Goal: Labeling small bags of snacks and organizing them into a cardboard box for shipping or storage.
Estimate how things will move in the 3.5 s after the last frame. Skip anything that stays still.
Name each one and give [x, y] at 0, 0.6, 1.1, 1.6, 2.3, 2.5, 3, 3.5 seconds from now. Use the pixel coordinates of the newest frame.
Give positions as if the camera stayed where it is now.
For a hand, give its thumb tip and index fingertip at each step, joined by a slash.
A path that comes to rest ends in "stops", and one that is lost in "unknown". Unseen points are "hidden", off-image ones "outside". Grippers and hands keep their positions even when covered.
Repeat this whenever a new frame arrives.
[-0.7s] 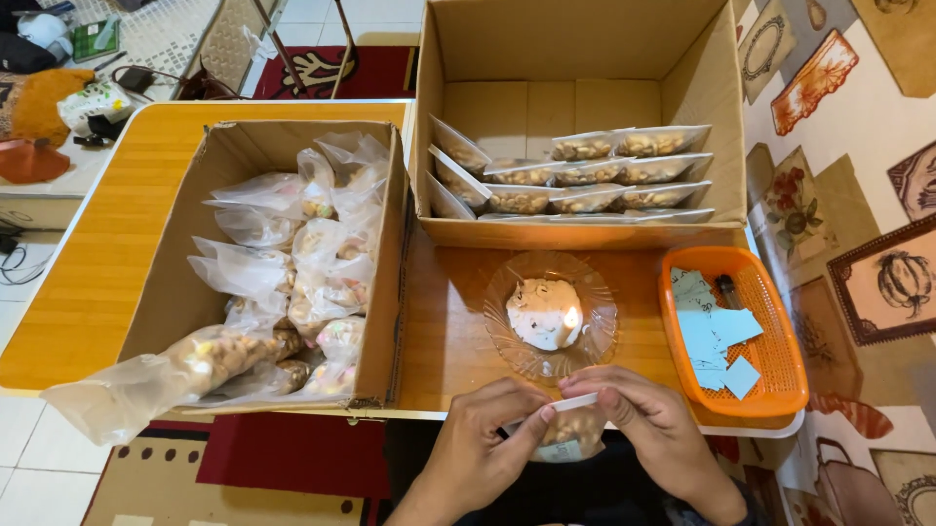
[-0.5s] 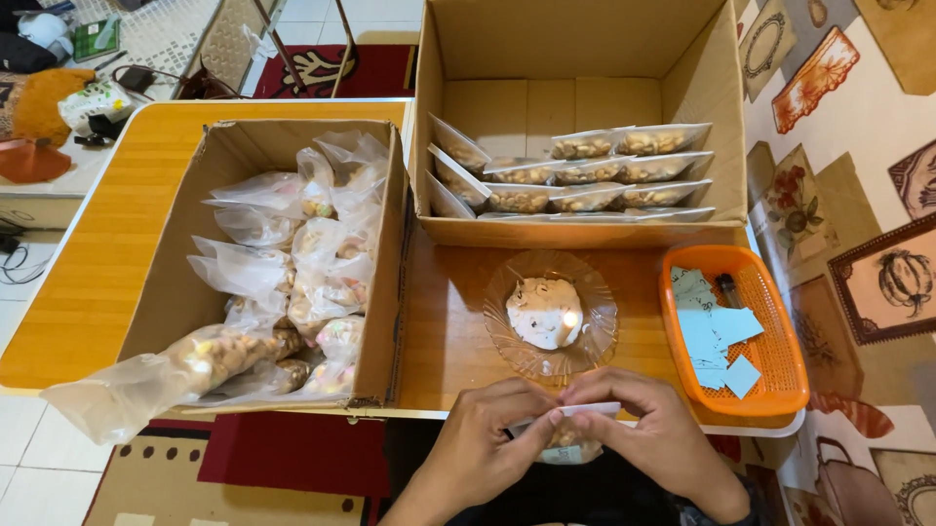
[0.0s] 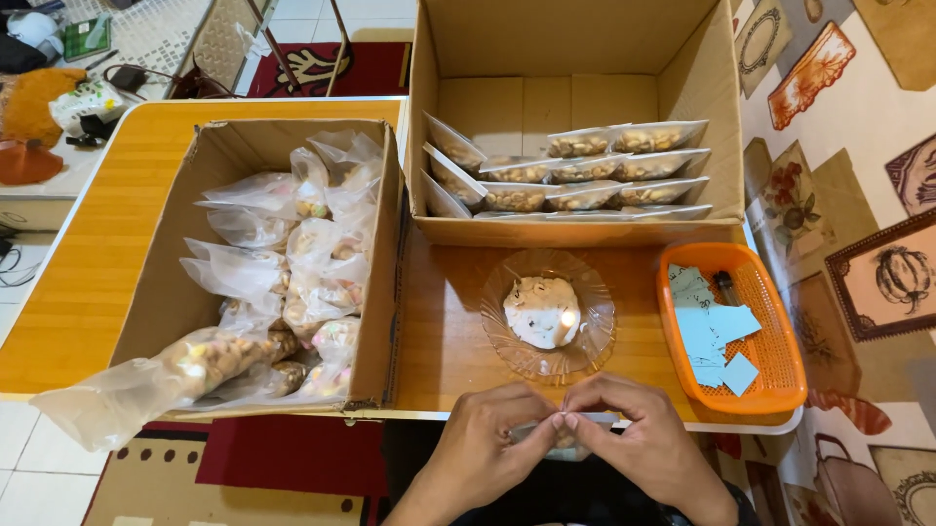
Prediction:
clear snack bag with blue Queen label: [563, 440] [554, 417] [547, 385] [540, 376] [550, 370] [553, 371] [561, 377] [566, 383]
left hand: [563, 418]/[559, 435] [526, 370]/[534, 372] [519, 332]/[523, 334] [521, 316]/[522, 322] [534, 311]/[538, 318] [538, 309]/[541, 317] [547, 315]/[550, 323] [555, 321]/[556, 327]
right hand: [561, 422]/[564, 425] [586, 383]/[582, 386] [578, 354]/[577, 360] [579, 349]/[578, 358] [592, 347]/[592, 358] [595, 349]/[594, 357] [604, 355]/[605, 363] [610, 363]/[610, 372]

